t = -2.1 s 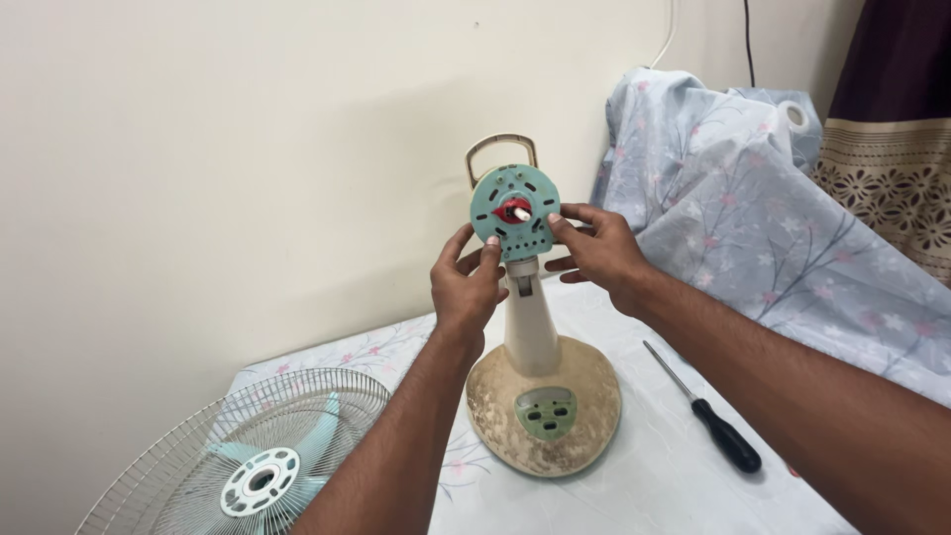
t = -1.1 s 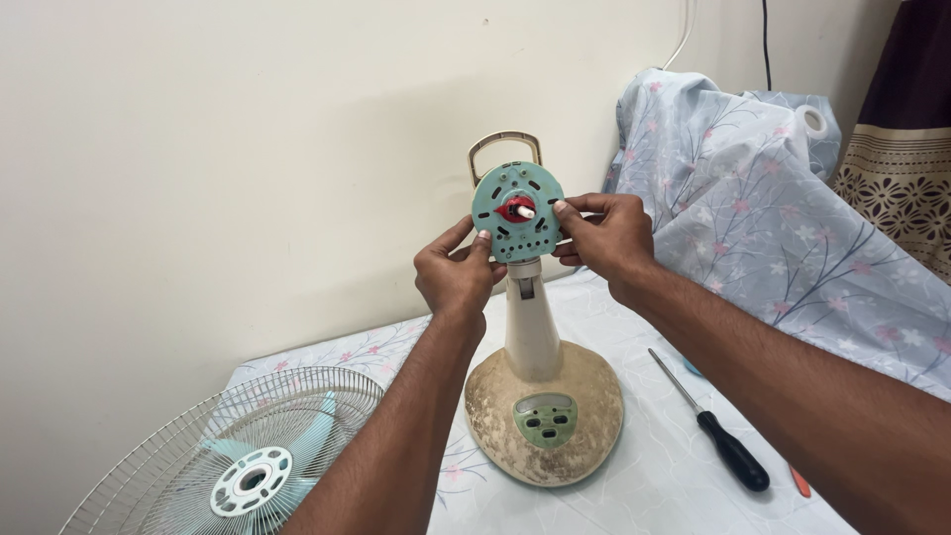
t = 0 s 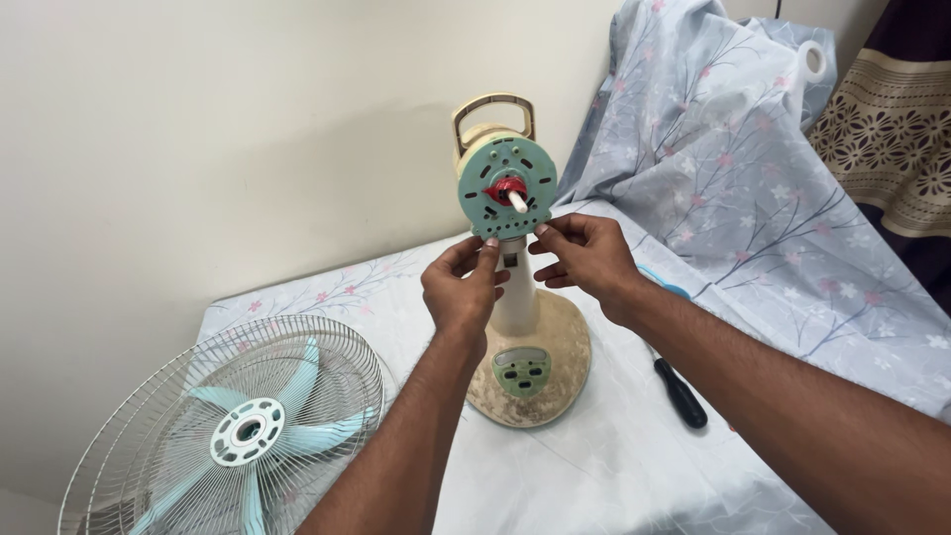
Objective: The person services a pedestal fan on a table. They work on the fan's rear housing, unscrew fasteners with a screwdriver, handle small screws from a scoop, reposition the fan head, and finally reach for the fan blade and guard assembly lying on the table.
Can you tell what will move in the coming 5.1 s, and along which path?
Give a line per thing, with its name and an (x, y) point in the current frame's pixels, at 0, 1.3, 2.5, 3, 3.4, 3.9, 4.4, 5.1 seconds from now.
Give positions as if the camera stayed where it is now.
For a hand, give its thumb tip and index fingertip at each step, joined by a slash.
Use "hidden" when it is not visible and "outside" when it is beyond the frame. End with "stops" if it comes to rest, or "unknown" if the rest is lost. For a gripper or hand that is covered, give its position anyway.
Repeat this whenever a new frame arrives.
teal motor cover plate: (507, 189) (516, 184) (510, 174) (515, 190) (514, 191) (513, 207) stops
left hand: (494, 243)/(486, 242) (481, 176)/(461, 167) (472, 165)/(456, 161) (477, 183)/(459, 172) (484, 203)/(462, 198) (542, 265)/(513, 270) (668, 266)/(659, 276) (791, 302)/(777, 309)
right hand: (541, 227)/(536, 236) (549, 159)/(552, 164) (538, 148)/(546, 159) (547, 167)/(552, 172) (550, 189)/(557, 190) (564, 241)/(565, 247) (678, 261)/(676, 265) (803, 296)/(795, 297)

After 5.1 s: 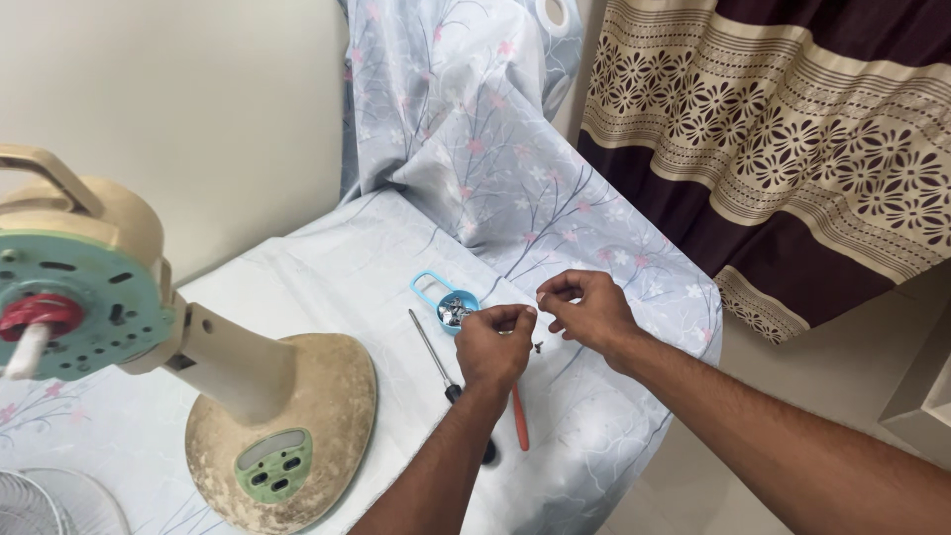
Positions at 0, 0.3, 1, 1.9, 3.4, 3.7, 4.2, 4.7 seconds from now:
small metal screw: (538, 348) (538, 348) (546, 347) (550, 352) (541, 332) (512, 320) (445, 329) (367, 369)
left hand: (532, 310)/(526, 314) (534, 331)/(530, 333) (540, 354)/(538, 349) (544, 359)/(541, 355) (537, 341)/(527, 344) (515, 323)/(505, 328) (442, 329)/(438, 332) (363, 370)/(364, 361)
right hand: (542, 300)/(540, 299) (549, 323)/(547, 319) (559, 346)/(549, 340) (556, 350)/(553, 347) (546, 337)/(543, 332) (517, 324)/(521, 318) (446, 332)/(446, 323) (366, 376)/(373, 357)

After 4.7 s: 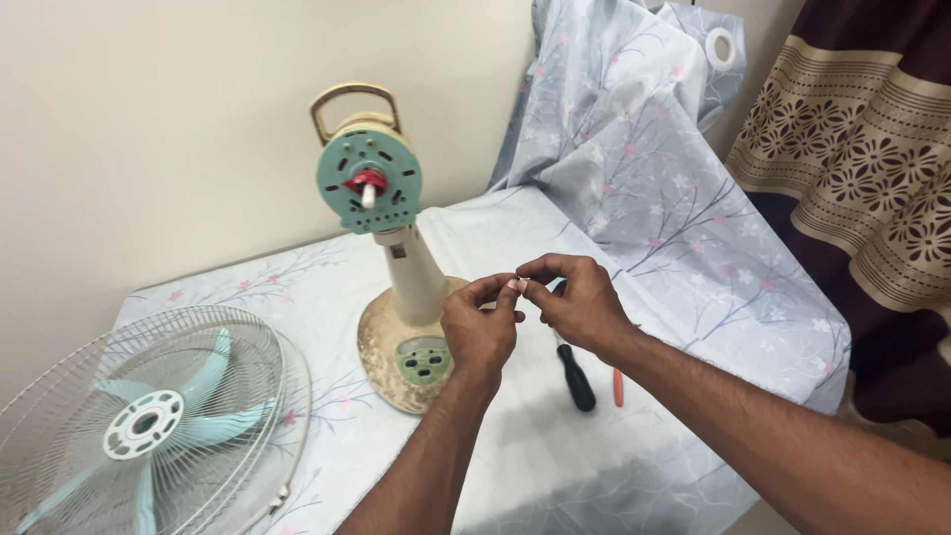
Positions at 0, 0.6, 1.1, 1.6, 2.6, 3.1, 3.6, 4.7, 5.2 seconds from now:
small metal screw: (519, 281) (443, 273) (406, 242) (379, 174) (369, 158) stops
left hand: (515, 281)/(514, 279) (436, 280)/(440, 275) (397, 247)/(402, 235) (348, 190)/(351, 176) (363, 178)/(365, 163) (362, 175)/(365, 161) (362, 178)/(366, 163) (370, 183)/(357, 164) (372, 182)/(362, 166)
right hand: (519, 284)/(522, 277) (447, 276)/(451, 271) (409, 237)/(420, 233) (383, 175)/(392, 175) (378, 162)/(390, 164) (377, 159)/(389, 165) (374, 160)/(383, 153) (362, 168)/(372, 150) (370, 162)/(378, 154)

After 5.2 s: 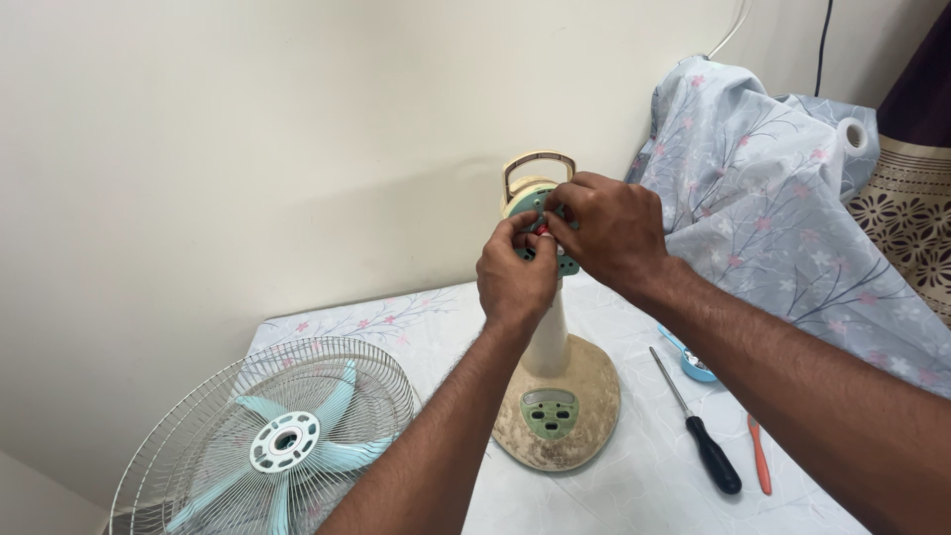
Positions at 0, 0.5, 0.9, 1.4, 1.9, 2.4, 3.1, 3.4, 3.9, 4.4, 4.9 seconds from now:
left hand: (547, 234)/(531, 220) (547, 237)/(530, 221) (550, 239)/(531, 222) (551, 239)/(534, 223) (548, 240)/(531, 223) (550, 240)/(531, 224) (551, 242)/(532, 225) (551, 244)/(533, 227) (551, 242)/(527, 227) (560, 298)/(548, 290) (632, 364)/(622, 366)
right hand: (549, 216)/(556, 210) (543, 219)/(551, 209) (544, 214)/(553, 209) (544, 215)/(551, 208) (541, 215)/(551, 207) (543, 216)/(554, 211) (543, 216)/(555, 212) (542, 216)/(556, 212) (558, 234)/(561, 221) (581, 309)/(585, 305) (658, 373)/(668, 372)

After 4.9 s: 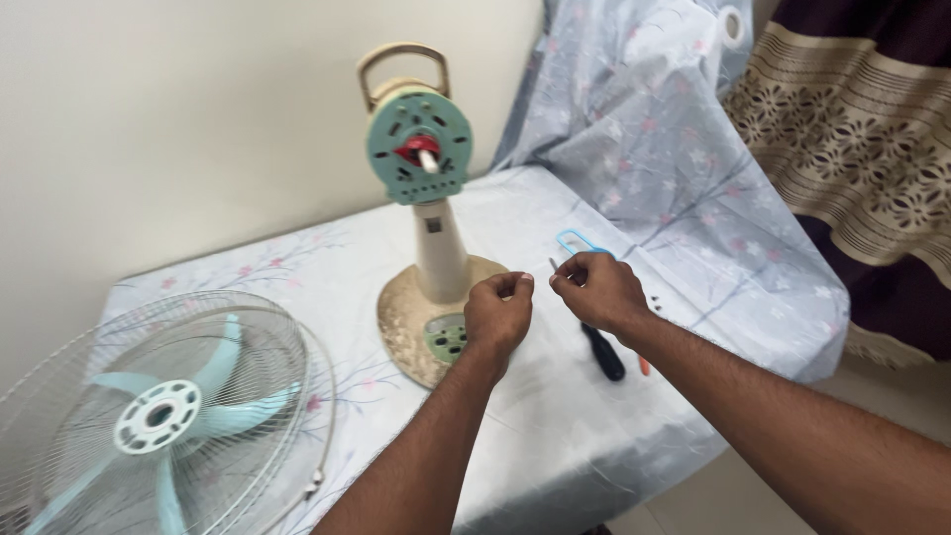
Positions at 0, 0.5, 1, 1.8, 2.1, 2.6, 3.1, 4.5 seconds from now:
black-handled screwdriver: (588, 325) (588, 325) (598, 322) (581, 284) (573, 271) (547, 245) (566, 199) (502, 199)
left hand: (528, 278)/(521, 281) (582, 317)/(577, 324) (587, 324)/(589, 333) (576, 288)/(566, 289) (566, 277)/(557, 275) (551, 240)/(539, 234) (562, 192)/(566, 194) (495, 175)/(477, 155)
right hand: (555, 283)/(564, 280) (601, 320)/(612, 323) (603, 341)/(616, 340) (589, 302)/(599, 307) (579, 296)/(593, 297) (559, 275)/(570, 278) (591, 266)/(616, 219) (533, 273)/(571, 239)

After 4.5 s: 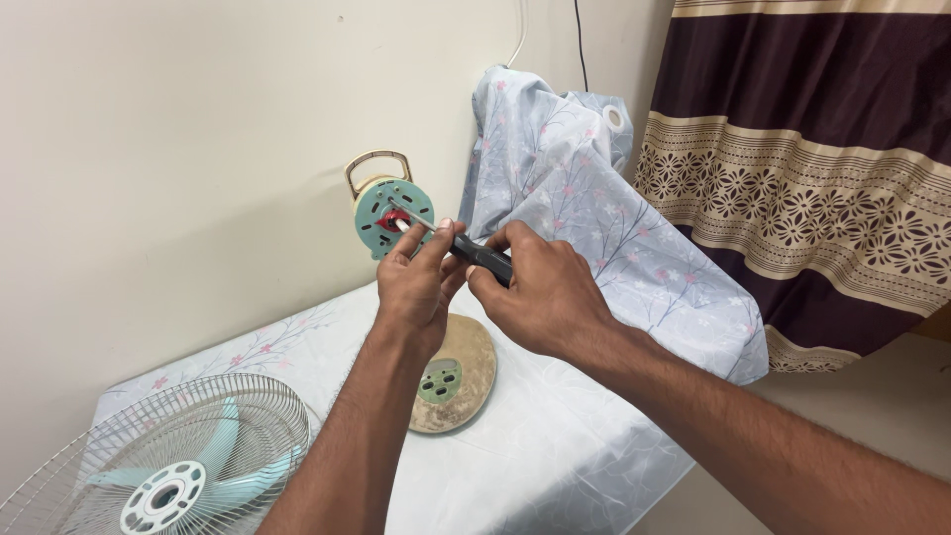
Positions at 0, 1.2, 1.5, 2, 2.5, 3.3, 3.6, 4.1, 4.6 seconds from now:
black-handled screwdriver: (453, 241) (442, 244) (438, 241) (445, 232) (447, 233) (440, 233) (438, 234) (430, 236) (425, 233)
left hand: (446, 226)/(433, 220) (426, 216)/(441, 219) (415, 222)/(427, 214) (420, 220)/(449, 224) (422, 226)/(448, 227) (426, 220)/(441, 216) (420, 222)/(440, 221) (411, 229)/(430, 224) (408, 225)/(423, 223)
right hand: (478, 278)/(502, 258) (473, 287)/(497, 259) (473, 253)/(461, 297) (470, 225)/(463, 289) (470, 232)/(470, 293) (463, 279)/(485, 232) (456, 273)/(492, 253) (460, 235)/(457, 297) (458, 230)/(467, 276)

